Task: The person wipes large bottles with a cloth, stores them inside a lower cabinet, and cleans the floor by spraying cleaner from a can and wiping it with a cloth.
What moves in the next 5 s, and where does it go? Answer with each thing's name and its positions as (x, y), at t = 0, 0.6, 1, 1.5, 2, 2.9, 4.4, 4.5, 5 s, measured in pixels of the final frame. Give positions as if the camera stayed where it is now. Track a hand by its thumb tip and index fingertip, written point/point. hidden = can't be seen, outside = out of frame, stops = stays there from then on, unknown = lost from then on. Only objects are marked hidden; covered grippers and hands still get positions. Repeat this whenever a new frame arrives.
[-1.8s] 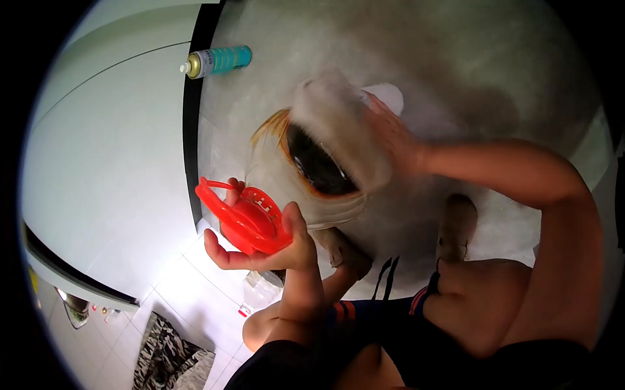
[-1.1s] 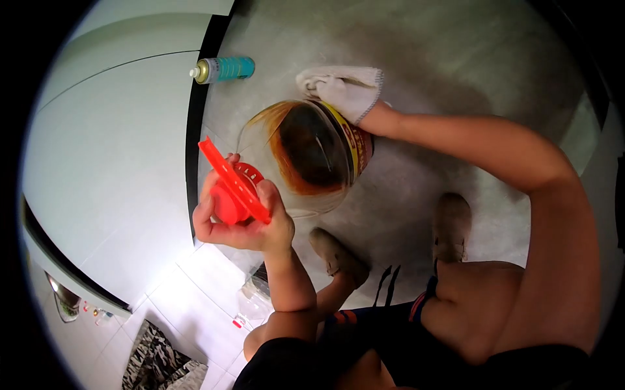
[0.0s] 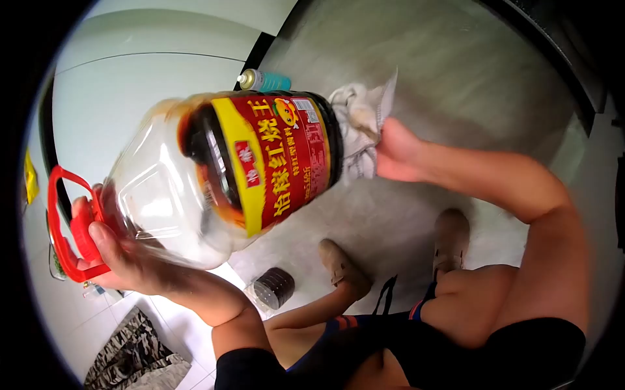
soy sauce bottle with red handle: (215, 174) (200, 146) (230, 43) outside hidden hidden hidden hidden hidden
off-white cloth: (358, 127) (326, 198) (355, 63) outside outside hidden hidden hidden (256, 52)
left hand: (95, 216)/(76, 210) (50, 174)/(36, 176) unknown
right hand: (347, 114)/(324, 123) (296, 130)/(276, 165) (353, 39)/(337, 40) outside unknown

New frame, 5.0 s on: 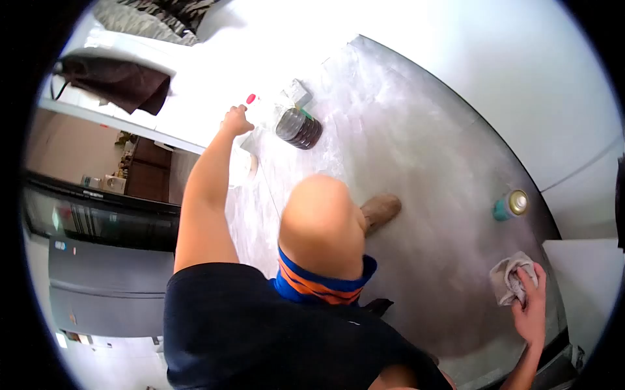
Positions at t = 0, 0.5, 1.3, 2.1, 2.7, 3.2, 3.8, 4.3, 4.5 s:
off-white cloth: (511, 278) (486, 254) (508, 372) outside (517, 379) (483, 373) (519, 352) (480, 367) (480, 369)
cooking oil bottle with white handle: (286, 121) (288, 121) (428, 189) (492, 347) (495, 339) (495, 338) stops
left hand: (249, 128)/(244, 110) (248, 115)/(251, 106) (406, 137)/(372, 127) (480, 357)/(482, 365) (479, 336)/(484, 356) (511, 380)/(511, 380) (513, 376)/(513, 382) (506, 380)/(509, 383) (509, 378)/(508, 385)
right hand: (520, 300)/(522, 272) (489, 271)/(514, 251) (531, 388)/(534, 375) outside (529, 375)/(539, 374) (469, 371)/(485, 376) (518, 360)/(526, 347) (480, 374)/(496, 368) (488, 374)/(504, 364)

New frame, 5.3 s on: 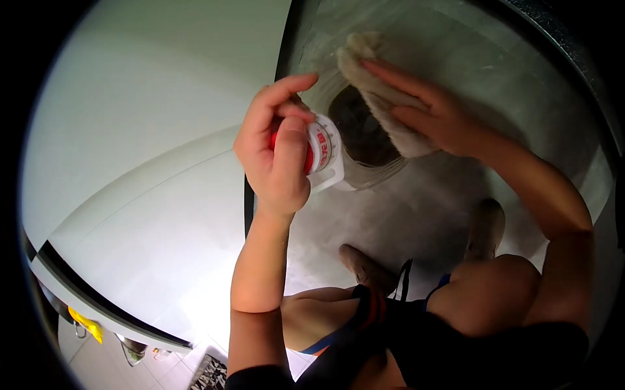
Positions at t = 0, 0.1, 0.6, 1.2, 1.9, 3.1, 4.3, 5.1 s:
off-white cloth: (381, 96) (384, 93) (387, 103) (353, 122) (358, 119) hidden (396, 145) (400, 149)
cooking oil bottle with white handle: (352, 135) (351, 135) (362, 143) (324, 132) (319, 129) (317, 140) (348, 162) (350, 150)
left hand: (291, 118)/(305, 78) (292, 117)/(309, 79) (300, 115)/(315, 76) (248, 109)/(256, 99) (241, 110)/(248, 105) (242, 127)/(245, 119) (280, 176)/(276, 167) (272, 175)/(271, 165)
right hand: (389, 105)/(359, 57) (390, 112)/(357, 59) (391, 120)/(346, 67) (346, 154)/(352, 92) (342, 151)/(357, 99) (265, 94)/(267, 96) (386, 173)/(393, 128) (404, 162)/(404, 133)

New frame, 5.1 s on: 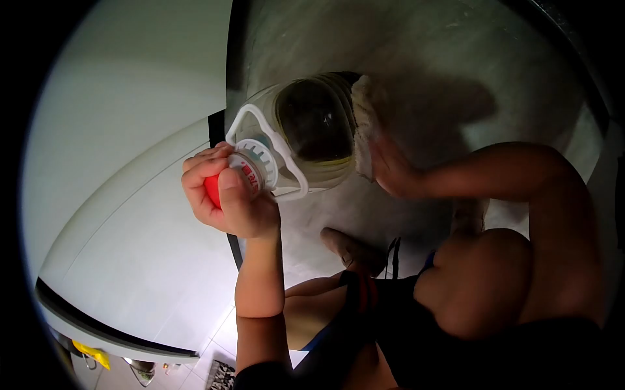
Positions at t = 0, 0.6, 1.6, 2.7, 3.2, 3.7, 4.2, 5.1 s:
off-white cloth: (364, 125) (289, 88) (236, 86) (370, 89) (385, 96) (270, 56) (383, 120) (364, 86)
cooking oil bottle with white handle: (301, 132) (308, 148) (304, 128) (332, 105) (337, 110) (326, 112) (334, 152) (315, 138)
left hand: (222, 172)/(220, 161) (232, 161)/(230, 146) (236, 130)/(208, 119) (263, 141)/(226, 124) (262, 138)/(229, 123) (258, 126)/(230, 108) (325, 166)/(280, 131) (289, 136)/(256, 124)
right hand: (370, 138)/(367, 107) (297, 86)/(278, 76) (246, 88)/(245, 85) (363, 84)/(352, 56) (383, 88)/(375, 67) (286, 57)/(269, 57) (375, 159)/(379, 111) (370, 130)/(353, 88)

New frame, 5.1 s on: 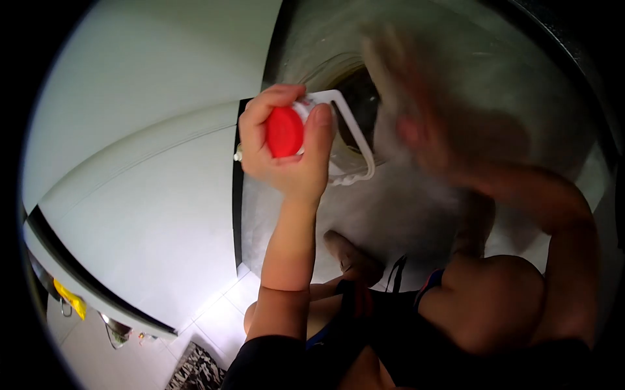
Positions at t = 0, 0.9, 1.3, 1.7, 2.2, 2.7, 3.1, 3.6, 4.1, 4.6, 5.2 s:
off-white cloth: (389, 83) (396, 83) (390, 78) (397, 117) (340, 87) (328, 82) (326, 114) (398, 93) (405, 100) (411, 107) (409, 71)
cooking oil bottle with white handle: (337, 112) (367, 111) (375, 122) (343, 139) (325, 138) (316, 143) (340, 185) (322, 197) (210, 218) (290, 156) (293, 144)
left hand: (314, 105)/(286, 90) (307, 105)/(286, 98) (328, 133)/(318, 125) (282, 175)/(259, 132) (291, 140)/(249, 137) (300, 169)/(271, 156) (375, 257)/(369, 259) (360, 250)/(346, 257) (169, 232)/(148, 215) (250, 147)/(235, 138) (311, 141)/(257, 104)
right hand: (389, 126)/(379, 82) (407, 96)/(401, 71) (377, 72)/(360, 70) (395, 128)/(392, 108) (326, 87)/(310, 76) (346, 93)/(332, 81) (323, 143)/(310, 146) (367, 82)/(361, 88) (369, 74)/(350, 87) (398, 79)/(389, 80) (386, 35)/(385, 49)

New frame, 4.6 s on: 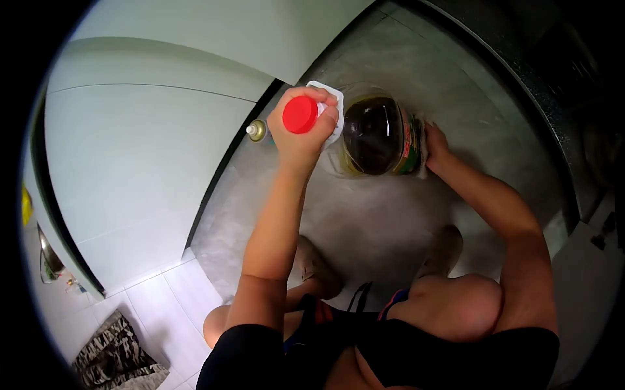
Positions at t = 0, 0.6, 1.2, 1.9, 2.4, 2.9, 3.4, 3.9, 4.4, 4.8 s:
off-white cloth: (422, 146) (444, 116) (437, 180) (437, 180) (437, 180) (444, 173) (418, 151) (391, 200) (465, 156) (476, 76)
cooking oil bottle with white handle: (363, 132) (380, 122) (327, 143) (318, 148) (317, 146) (352, 140) (362, 112) (401, 109) (541, 38) hidden
left hand: (331, 109)/(322, 95) (393, 126)/(370, 79) (335, 147)/(305, 97) (319, 136)/(308, 135) (325, 149)/(304, 151) (345, 117)/(312, 116) (50, 276)/(101, 270) unknown
right hand: (424, 120)/(414, 119) (447, 84)/(435, 93) (352, 118)/(323, 100) (343, 129)/(322, 97) (380, 87)/(390, 68) (461, 172)/(457, 150) (438, 104)/(402, 97) (441, 120)/(409, 118) (484, 109)/(484, 109) (452, 54)/(504, 59)

